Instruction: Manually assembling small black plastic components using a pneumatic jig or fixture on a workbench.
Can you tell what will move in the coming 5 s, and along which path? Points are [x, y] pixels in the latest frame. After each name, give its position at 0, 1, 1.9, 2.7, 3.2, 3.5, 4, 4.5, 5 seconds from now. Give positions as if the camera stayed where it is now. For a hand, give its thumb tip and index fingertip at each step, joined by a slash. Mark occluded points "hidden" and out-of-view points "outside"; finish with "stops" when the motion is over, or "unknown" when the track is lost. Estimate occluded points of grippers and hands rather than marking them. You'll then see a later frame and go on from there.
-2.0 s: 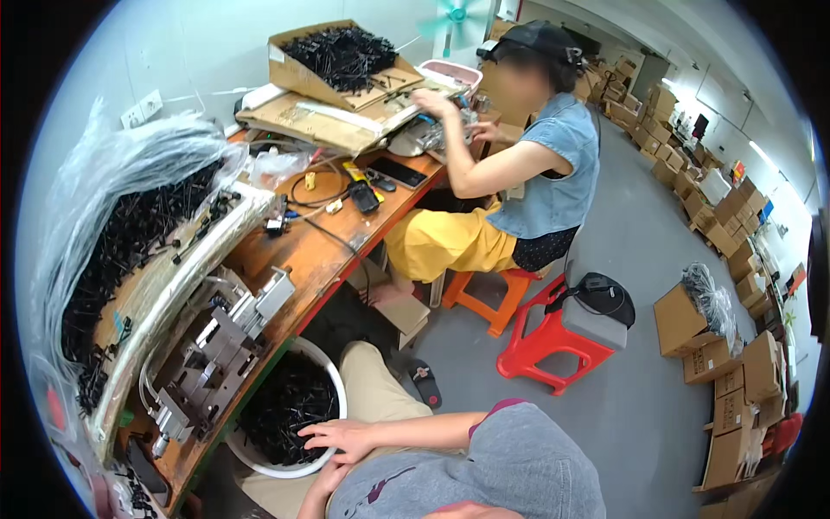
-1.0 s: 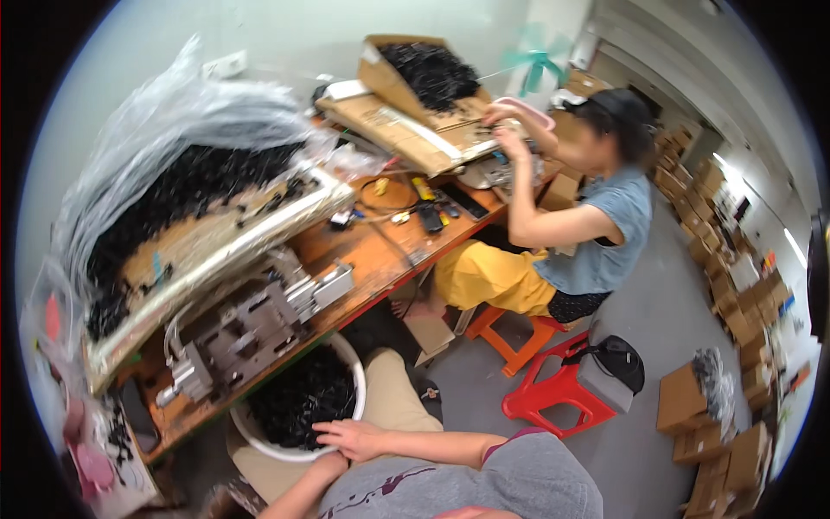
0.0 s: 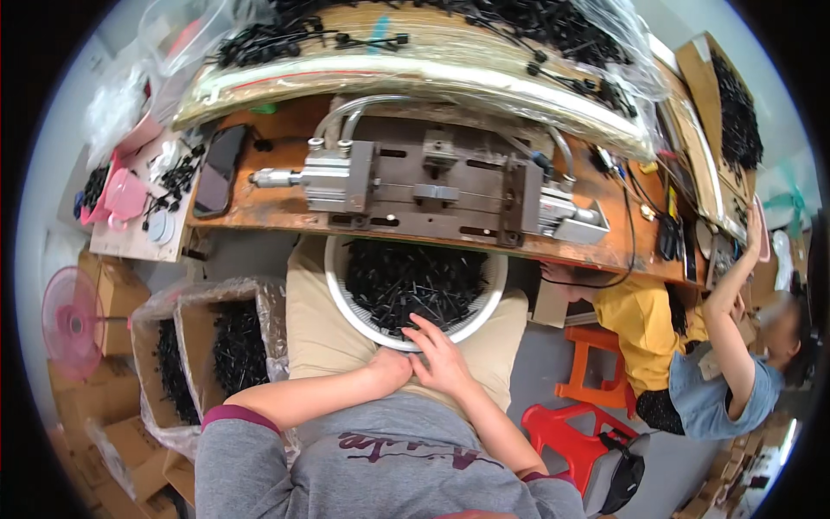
black plastic stem with knob: [368, 41] [368, 41] [368, 41] [392, 41] [462, 22] [399, 222] [434, 195] [439, 195] [418, 212]
black plastic stem with knob: hidden hidden hidden [400, 43] [471, 26] [428, 216] [529, 193] [525, 216] [446, 212]
left hand: [402, 369]/[404, 358] [230, 161]/[204, 154] [229, 219]/[214, 199] [399, 340]/[405, 318] [416, 330]/[425, 299] [378, 242]/[377, 168] [420, 258]/[429, 231] [425, 255]/[433, 235] [408, 265]/[413, 240]
right hand: [414, 356]/[409, 330] [425, 343]/[419, 328] [429, 292]/[415, 274] [416, 46]/[417, 42] [483, 34]/[487, 30] [459, 217]/[445, 215] [563, 218]/[559, 197] [494, 273]/[515, 243] [446, 268]/[451, 243]

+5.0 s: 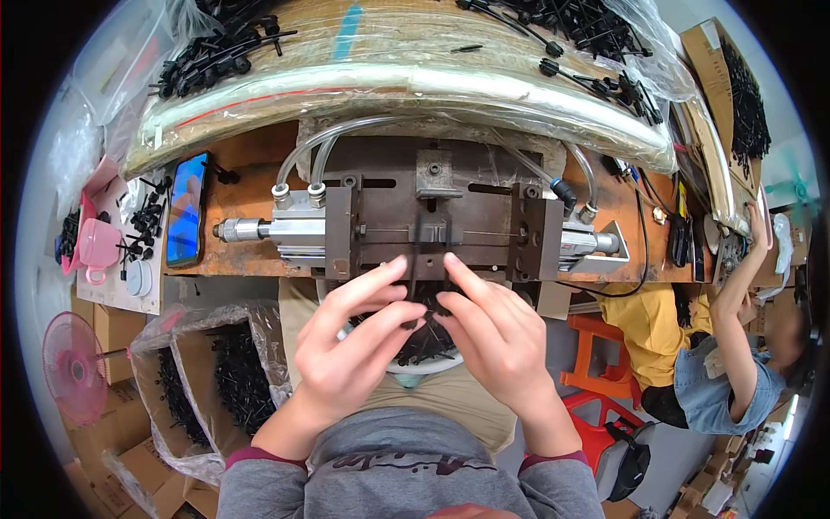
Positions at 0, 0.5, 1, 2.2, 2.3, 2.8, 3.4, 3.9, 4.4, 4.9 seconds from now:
black plastic stem with knob: [415, 259] [386, 285] [418, 328] [438, 345] [437, 345] [440, 343] [438, 233] [439, 221] [432, 231] hidden
black plastic stem with knob: [447, 257] [437, 225] [436, 237] hidden hidden hidden hidden hidden hidden hidden
left hand: [408, 325]/[413, 304] [400, 351]/[387, 327] [405, 382]/[404, 362] [415, 399]/[420, 377] [415, 398]/[419, 376] [415, 396]/[422, 373] [435, 312]/[436, 292] [435, 301]/[436, 281] [430, 317]/[430, 298] [416, 400]/[426, 360]
right hand: [450, 320]/[455, 295] [437, 300]/[440, 281] [446, 294]/[436, 279] [468, 310]/[448, 306] [468, 309]/[447, 308] [469, 312]/[447, 309] [485, 303]/[484, 287] [485, 57]/[483, 36] [571, 30]/[572, 18] [590, 84]/[589, 83]

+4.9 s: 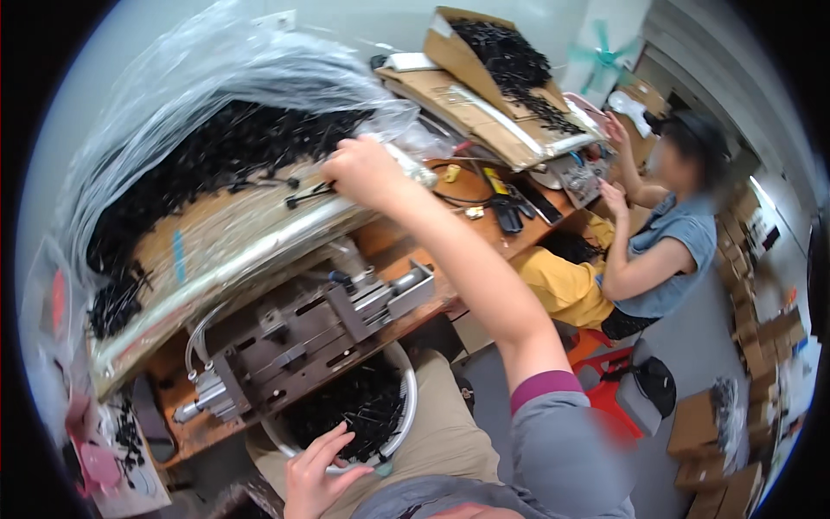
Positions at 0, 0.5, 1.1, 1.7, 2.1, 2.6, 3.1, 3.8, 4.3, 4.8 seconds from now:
black plastic stem with knob: [324, 189] [293, 336] [298, 399] [340, 428] [348, 431] [369, 440] [353, 435] [332, 413] [341, 420] [356, 405]
left hand: [371, 470]/[352, 438] [299, 425]/[267, 392] [313, 447]/[308, 432] [350, 464]/[349, 452] [347, 463]/[347, 455] [361, 464]/[364, 459] [349, 469]/[360, 456] [339, 437]/[333, 427] [349, 448]/[339, 432] [361, 451]/[354, 434]
right hand: [343, 179]/[341, 179] [296, 311]/[288, 305] [323, 379]/[324, 376] [350, 379]/[345, 392] [351, 387]/[346, 400] [381, 398]/[374, 402] [357, 406]/[358, 411] [335, 384]/[337, 393] [340, 378]/[337, 385] [355, 367]/[352, 369]

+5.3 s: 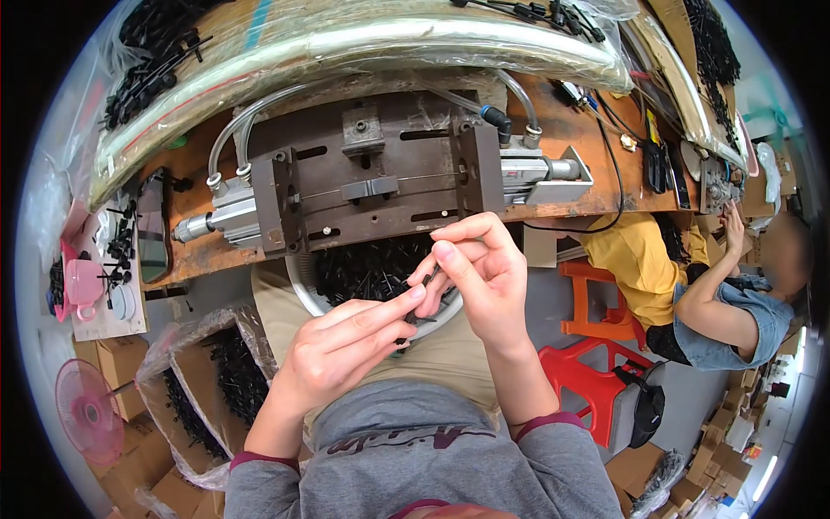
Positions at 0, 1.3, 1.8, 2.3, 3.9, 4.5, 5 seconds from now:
black plastic stem with knob: [420, 296] [411, 303] [366, 196] [371, 180] hidden hidden hidden
left hand: [397, 350]/[402, 324] [391, 350]/[397, 325] [377, 276]/[371, 252] [385, 257]/[379, 235] [394, 349]/[397, 328] [329, 323]/[324, 297] [326, 309]/[314, 286]
right hand: [443, 245]/[439, 236] [426, 265]/[422, 246] [430, 273]/[420, 254] [641, 437]/[489, 422] [338, 249]/[315, 151] outside outside

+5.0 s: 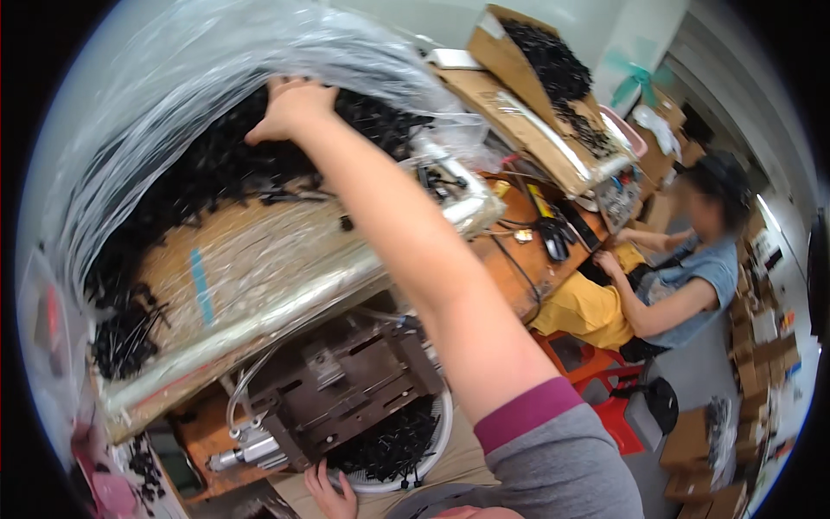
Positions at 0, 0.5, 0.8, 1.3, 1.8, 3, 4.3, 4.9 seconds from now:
black plastic stem with knob: hidden hidden hidden hidden hidden hidden [379, 441] [341, 403]
black plastic stem with knob: hidden hidden hidden hidden hidden hidden [392, 411] [450, 415]
black plastic stem with knob: hidden hidden hidden hidden hidden hidden [399, 396] [460, 403]
black plastic stem with knob: hidden hidden hidden hidden hidden hidden [403, 398] [463, 404]
left hand: [341, 477]/[323, 462] [339, 476]/[322, 463] [339, 476]/[321, 463] [339, 474]/[321, 461] [339, 473]/[320, 460] [336, 478]/[319, 465] [387, 475]/[338, 440] [375, 452]/[366, 437]
right hand: [251, 144]/[280, 77] [269, 147]/[290, 86] [273, 152]/[286, 102] [272, 157]/[287, 117] [266, 174]/[290, 145] [324, 235]/[295, 229] [391, 390]/[380, 390] [450, 413]/[450, 401]

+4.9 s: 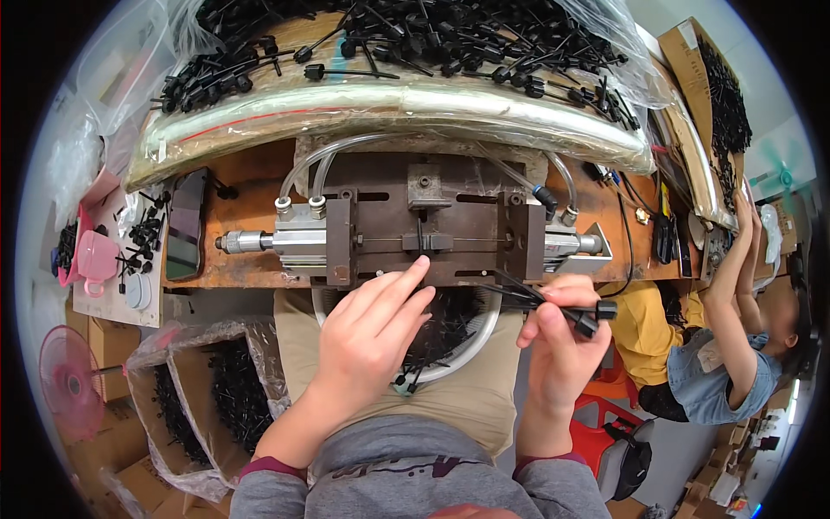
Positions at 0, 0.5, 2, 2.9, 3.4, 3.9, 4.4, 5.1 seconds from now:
black plastic stem with knob: [551, 304] [541, 310] [428, 233] [430, 270] hidden hidden hidden hidden
black plastic stem with knob: [555, 304] [546, 312] [521, 318] [423, 332] [431, 233] [430, 250] [360, 334] [409, 352]
black plastic stem with knob: [558, 306] [548, 315] [525, 306] [526, 275] [552, 292] [479, 275] [430, 232] hidden
left hand: [417, 318]/[425, 292] [425, 305]/[429, 286] [420, 309]/[427, 289] [440, 350]/[449, 322] [432, 305]/[431, 285] [425, 327]/[426, 302] [403, 371]/[397, 310] [402, 366]/[421, 362]
right hand: [538, 310]/[547, 296] [516, 314]/[531, 301] [496, 310]/[513, 298] [473, 312]/[486, 300] [489, 325]/[529, 310] [470, 326]/[473, 307] [435, 308]/[432, 287] [426, 321]/[407, 311]

